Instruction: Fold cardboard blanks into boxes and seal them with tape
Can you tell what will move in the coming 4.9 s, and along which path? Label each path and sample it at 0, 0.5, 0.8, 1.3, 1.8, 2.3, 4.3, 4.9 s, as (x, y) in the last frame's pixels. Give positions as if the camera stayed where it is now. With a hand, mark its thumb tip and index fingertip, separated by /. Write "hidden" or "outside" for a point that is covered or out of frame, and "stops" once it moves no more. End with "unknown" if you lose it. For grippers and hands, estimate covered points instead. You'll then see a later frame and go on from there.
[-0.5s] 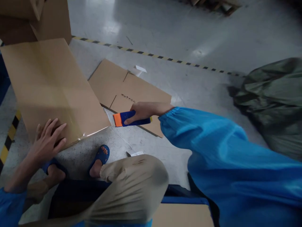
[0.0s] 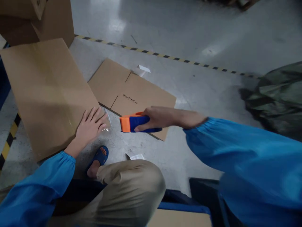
taped brown cardboard box: (51, 98) (52, 97) (54, 95) (58, 92) (61, 96) (60, 94) (60, 109) (59, 111)
orange and blue tape dispenser: (136, 123) (143, 120) (128, 119) (114, 119) (128, 144) (130, 147) stops
left hand: (103, 125)/(106, 115) (104, 125)/(107, 115) (104, 122)/(107, 113) (105, 120)/(108, 110) (106, 137)/(109, 121) (100, 144)/(100, 128) (36, 180)/(36, 165) (49, 178)/(40, 170)
right hand: (130, 130)/(140, 124) (141, 125)/(144, 116) (129, 122)/(133, 115) (111, 123)/(112, 124) (128, 144)/(132, 145) (112, 133)/(117, 122) (52, 168)/(31, 160) (45, 173)/(35, 160)

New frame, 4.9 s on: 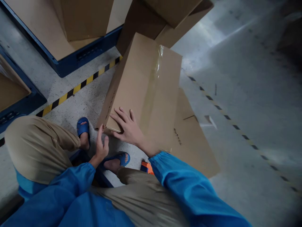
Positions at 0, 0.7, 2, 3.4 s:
taped brown cardboard box: (144, 93) (154, 84) stops
left hand: (105, 137)/(101, 126) (91, 124)/(97, 113) (112, 121)/(108, 105) (120, 120)/(125, 110)
right hand: (112, 131)/(109, 116) (200, 136)/(202, 131) (183, 144)/(176, 135) (171, 119)/(170, 111)

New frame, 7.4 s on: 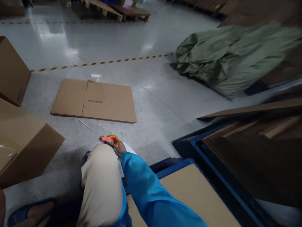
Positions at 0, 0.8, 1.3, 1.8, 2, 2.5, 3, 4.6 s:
taped brown cardboard box: (21, 144) outside outside outside outside outside outside outside
orange and blue tape dispenser: (109, 141) (114, 125) outside (11, 226) (59, 160) (62, 149) (64, 139) (66, 127)
right hand: (112, 142)/(113, 140) (110, 131)/(115, 132) outside outside/(44, 211) (69, 164)/(80, 152) unknown

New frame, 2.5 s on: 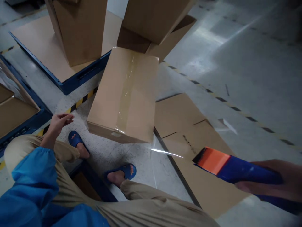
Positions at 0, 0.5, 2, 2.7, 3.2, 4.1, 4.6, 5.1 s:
taped brown cardboard box: (126, 95) (126, 95) (138, 91) (143, 90) (144, 89) (145, 88) (148, 89) (151, 87)
orange and blue tape dispenser: (216, 172) (234, 171) (195, 151) (175, 140) (164, 136) (192, 150) (153, 136) (164, 146)
left hand: (73, 115)/(70, 116) (80, 118)/(77, 118) (141, 130)/(147, 123) (176, 135)/(179, 125) unknown

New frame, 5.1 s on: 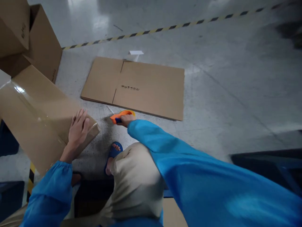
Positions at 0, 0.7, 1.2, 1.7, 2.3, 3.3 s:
taped brown cardboard box: (42, 117) (51, 126) (48, 126) (35, 134) (40, 135) (40, 134)
orange and blue tape dispenser: (122, 117) (142, 138) stops
right hand: (119, 125)/(122, 124) (102, 138)/(101, 124) (94, 148)/(90, 136) (90, 145)/(83, 137) (85, 148)/(76, 144) (82, 151)/(71, 143)

